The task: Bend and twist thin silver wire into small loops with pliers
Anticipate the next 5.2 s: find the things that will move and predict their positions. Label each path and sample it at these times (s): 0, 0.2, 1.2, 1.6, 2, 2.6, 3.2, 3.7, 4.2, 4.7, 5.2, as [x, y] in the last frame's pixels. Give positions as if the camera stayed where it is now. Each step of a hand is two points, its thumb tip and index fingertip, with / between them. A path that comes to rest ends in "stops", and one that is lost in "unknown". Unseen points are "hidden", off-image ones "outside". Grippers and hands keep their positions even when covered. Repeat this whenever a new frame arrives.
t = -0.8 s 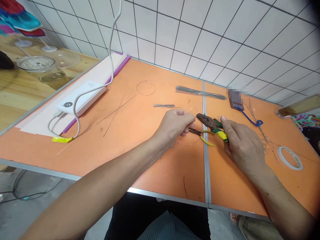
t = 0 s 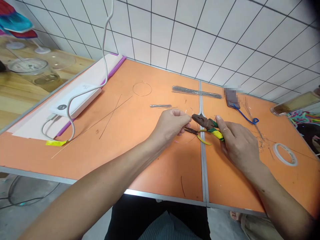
thin silver wire with loops: [190, 119] [192, 120] [194, 118] [195, 118] [193, 119] [192, 122] [192, 125] [191, 125] [194, 124] stops
left hand: [190, 121]/[187, 124] [192, 121]/[188, 125] [193, 123]/[192, 126] [195, 124]/[191, 128] [193, 124]/[191, 127] [193, 123]/[189, 127] [194, 126]/[190, 129] [192, 126]/[189, 130] [196, 125]/[194, 125] [191, 125]/[191, 128] [193, 122]/[190, 126]
right hand: [228, 135]/[219, 116] [225, 136]/[219, 116] [221, 135]/[221, 115] [227, 136]/[222, 115] [223, 135]/[220, 117] [217, 137]/[212, 118] [226, 135]/[216, 119] [224, 135]/[214, 120] [218, 139]/[211, 122] [218, 140]/[211, 122] [223, 137]/[215, 118]

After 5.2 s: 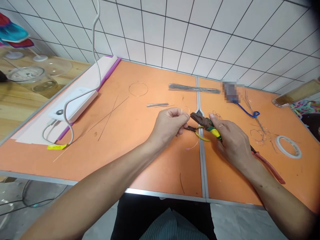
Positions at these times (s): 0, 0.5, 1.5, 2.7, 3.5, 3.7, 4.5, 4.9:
green and yellow combination pliers: [209, 125] [210, 125] [211, 125] [216, 126] [210, 130] [211, 128] [212, 134] [205, 135]
thin silver wire with loops: [189, 121] [189, 125] [189, 126] [192, 122] [192, 125] [192, 125] [184, 111] [186, 113]
left hand: [188, 119]/[185, 123] [190, 121]/[185, 125] [192, 124]/[188, 127] [195, 118]/[191, 123] [196, 118]/[191, 122] [197, 120]/[193, 124] [188, 112]/[186, 116] [186, 114]/[186, 118]
right hand: [221, 133]/[210, 114] [228, 129]/[213, 114] [231, 129]/[212, 114] [215, 133]/[207, 121] [215, 136]/[206, 121] [214, 135]/[206, 121] [214, 149]/[205, 153] [206, 146]/[202, 153]

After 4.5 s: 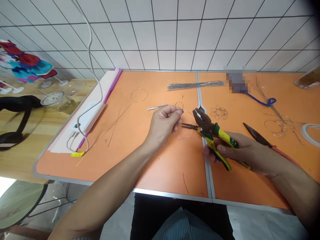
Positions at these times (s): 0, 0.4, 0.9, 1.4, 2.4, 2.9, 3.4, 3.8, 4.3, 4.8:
green and yellow combination pliers: [213, 131] [207, 133] [205, 134] [218, 122] [221, 119] [213, 125] [218, 118] [210, 113] [206, 114] [204, 115]
thin silver wire with loops: [181, 111] [183, 112] [184, 114] [184, 118] [185, 120] [185, 124] [191, 129] [194, 126] [192, 128] [192, 128]
left hand: [185, 111]/[183, 115] [182, 113]/[183, 117] [181, 115]/[184, 118] [180, 109]/[182, 114] [183, 110]/[183, 116] [185, 117]/[185, 120] [194, 123]/[194, 127] [195, 119]/[194, 123] [197, 127]/[193, 125] [198, 127]/[192, 128]
right hand: [214, 147]/[208, 152] [207, 144]/[206, 151] [205, 146]/[205, 154] [215, 134]/[213, 140] [219, 128]/[216, 134] [211, 133]/[206, 130] [202, 134]/[205, 125] [198, 131]/[200, 123] [195, 132]/[196, 122] [196, 131]/[194, 123]

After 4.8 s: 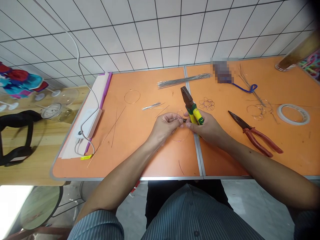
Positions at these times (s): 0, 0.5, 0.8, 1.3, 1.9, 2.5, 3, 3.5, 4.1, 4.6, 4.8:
green and yellow combination pliers: [191, 109] [193, 107] [194, 111] [195, 114] [198, 112] [198, 114] [199, 116] [197, 123] [197, 123] [198, 124] [202, 119]
thin silver wire with loops: [182, 121] [179, 120] [177, 118] [174, 116] [173, 114] [174, 113] [171, 108] [175, 109] [176, 110] [174, 110] [172, 109]
left hand: [186, 120]/[182, 121] [182, 116]/[179, 118] [179, 114]/[177, 116] [176, 111]/[173, 116] [175, 114]/[174, 118] [174, 115]/[174, 118] [169, 113]/[169, 118] [167, 114]/[171, 119] [169, 112]/[175, 114] [169, 113]/[173, 116] [174, 111]/[174, 114]
right hand: [186, 124]/[184, 116] [189, 119]/[187, 115] [195, 119]/[189, 113] [208, 116]/[193, 106] [212, 112]/[195, 102] [211, 113]/[194, 104] [194, 125]/[194, 127] [195, 132]/[197, 137] [196, 132]/[202, 140] [196, 133]/[204, 141] [198, 131]/[202, 135]

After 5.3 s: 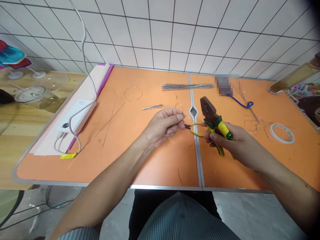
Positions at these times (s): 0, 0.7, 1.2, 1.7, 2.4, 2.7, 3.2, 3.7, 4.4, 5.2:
green and yellow combination pliers: [214, 123] [207, 126] [204, 128] [202, 123] [206, 118] [208, 127] [197, 149] stops
yellow needle-nose pliers: [191, 127] [191, 127] [191, 127] [191, 127] [191, 127] [191, 127] [191, 127] [191, 125] [184, 120] [199, 115]
thin silver wire with loops: [182, 123] [180, 119] [181, 119] [181, 120] [180, 122] [171, 115] [172, 117] [171, 115] [177, 114] [176, 120]
left hand: [188, 117]/[182, 118] [185, 120]/[177, 122] [185, 121]/[178, 124] [186, 122]/[179, 124] [185, 119]/[178, 123] [174, 112]/[168, 115] [173, 112]/[168, 116] [172, 112]/[166, 115] [181, 112]/[175, 114] [178, 112]/[174, 115]
right hand: [207, 132]/[207, 136] [203, 135]/[196, 134] [200, 138]/[197, 141] [201, 127]/[194, 122] [210, 124]/[201, 112] [216, 133]/[206, 119] [197, 157]/[193, 142] [196, 127]/[195, 129] [184, 116]/[188, 123] [196, 115]/[194, 114]

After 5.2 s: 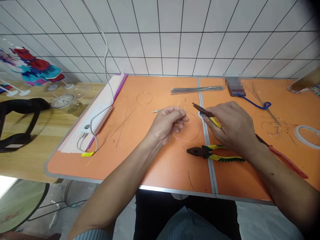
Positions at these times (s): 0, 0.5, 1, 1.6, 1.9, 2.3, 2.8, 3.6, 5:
yellow needle-nose pliers: [209, 115] [206, 117] [206, 117] [207, 118] [207, 118] [206, 119] stops
left hand: [187, 113]/[183, 117] [187, 117]/[184, 119] [187, 119]/[185, 120] [188, 120]/[184, 122] [188, 117]/[186, 121] [188, 120]/[184, 123] [187, 121]/[182, 123] [187, 114]/[184, 123] [185, 113]/[184, 123]
right hand: [206, 116]/[204, 116] [210, 116]/[205, 110] [211, 115]/[205, 114] [208, 115]/[208, 117] [207, 115]/[207, 116] [208, 117]/[206, 118] [210, 117]/[208, 119] [213, 116]/[208, 119] [211, 117]/[205, 119]

